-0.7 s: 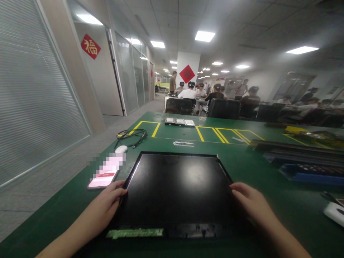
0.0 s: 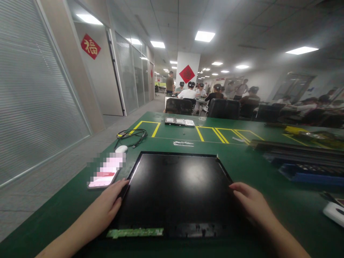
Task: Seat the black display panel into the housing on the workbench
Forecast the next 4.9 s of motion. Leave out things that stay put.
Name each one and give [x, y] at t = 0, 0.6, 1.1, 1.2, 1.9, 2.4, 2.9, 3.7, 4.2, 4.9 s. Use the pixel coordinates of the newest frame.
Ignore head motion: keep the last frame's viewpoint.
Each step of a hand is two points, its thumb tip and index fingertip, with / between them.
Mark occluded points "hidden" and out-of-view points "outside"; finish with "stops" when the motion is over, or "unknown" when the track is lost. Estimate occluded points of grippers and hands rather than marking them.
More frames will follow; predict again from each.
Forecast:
black display panel: [179, 186] [179, 186] [179, 186] [179, 186] [177, 184] [178, 183] [178, 183] [178, 183] [177, 183] [178, 177]
left hand: [119, 195]/[128, 182] [120, 195]/[130, 183] [120, 195]/[131, 184] [119, 195]/[130, 185] [121, 187]/[129, 177] [129, 188]/[125, 174] [129, 190]/[128, 175] [129, 190]/[129, 175] [127, 190]/[128, 171] [123, 191]/[123, 168]
right hand: [235, 191]/[229, 188] [236, 192]/[230, 189] [235, 190]/[231, 189] [236, 190]/[231, 189] [235, 190]/[231, 189] [235, 190]/[231, 189] [234, 190]/[230, 189] [235, 190]/[231, 189] [235, 190]/[230, 189] [235, 185]/[233, 181]

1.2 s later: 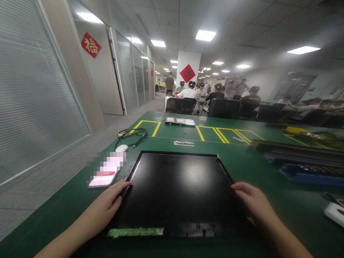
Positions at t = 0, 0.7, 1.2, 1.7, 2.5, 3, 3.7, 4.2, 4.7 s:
black display panel: [180, 186] [178, 183] [178, 183] [178, 183] [178, 183] [178, 182] [179, 176] [188, 176] [192, 184]
left hand: [120, 194]/[131, 184] [121, 186]/[130, 176] [129, 188]/[126, 174] [130, 190]/[128, 175] [129, 189]/[129, 175] [127, 189]/[129, 170] [124, 190]/[123, 167] [121, 189]/[124, 167] [123, 189]/[129, 174]
right hand: [237, 190]/[232, 189] [235, 190]/[231, 189] [236, 190]/[231, 189] [235, 190]/[231, 189] [236, 190]/[232, 189] [235, 190]/[231, 189] [236, 185]/[234, 180] [259, 183]/[244, 174] [259, 191]/[257, 191]

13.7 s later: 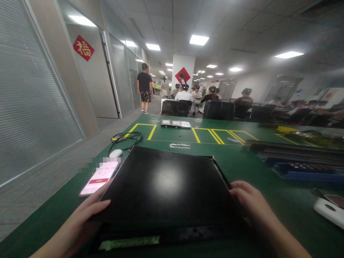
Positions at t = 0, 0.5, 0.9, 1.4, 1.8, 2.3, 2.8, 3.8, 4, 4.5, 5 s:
left hand: [110, 194]/[113, 176] [113, 197]/[115, 178] [116, 195]/[122, 180] [120, 198]/[125, 181] [121, 197]/[123, 179] [120, 198]/[121, 180] [121, 198]/[121, 180] [117, 199]/[121, 180] [116, 199]/[121, 182] [121, 198]/[123, 181] [121, 197]/[121, 181]
right hand: [233, 191]/[230, 186] [233, 190]/[231, 187] [232, 189]/[230, 189] [231, 190]/[230, 193] [231, 192]/[229, 195] stops

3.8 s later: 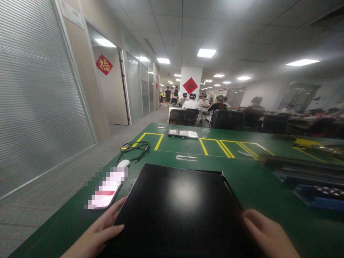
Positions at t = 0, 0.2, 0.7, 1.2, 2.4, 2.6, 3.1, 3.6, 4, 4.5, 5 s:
left hand: [122, 220]/[127, 196] [121, 220]/[127, 198] [126, 220]/[129, 198] [126, 218]/[127, 197] [127, 219]/[128, 196] [127, 219]/[127, 197] [128, 220]/[131, 197] [127, 221]/[128, 197] [129, 216]/[129, 197] stops

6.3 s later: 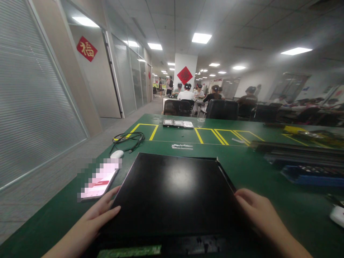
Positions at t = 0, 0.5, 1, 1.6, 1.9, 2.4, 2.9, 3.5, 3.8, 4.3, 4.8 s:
left hand: [123, 202]/[122, 183] [122, 202]/[122, 185] [123, 203]/[124, 185] [120, 207]/[123, 190] [119, 209]/[121, 194] [119, 210]/[123, 193] [118, 203]/[125, 193] [115, 196]/[120, 185] [119, 198]/[122, 186] [120, 201]/[123, 189] [119, 198]/[123, 188]

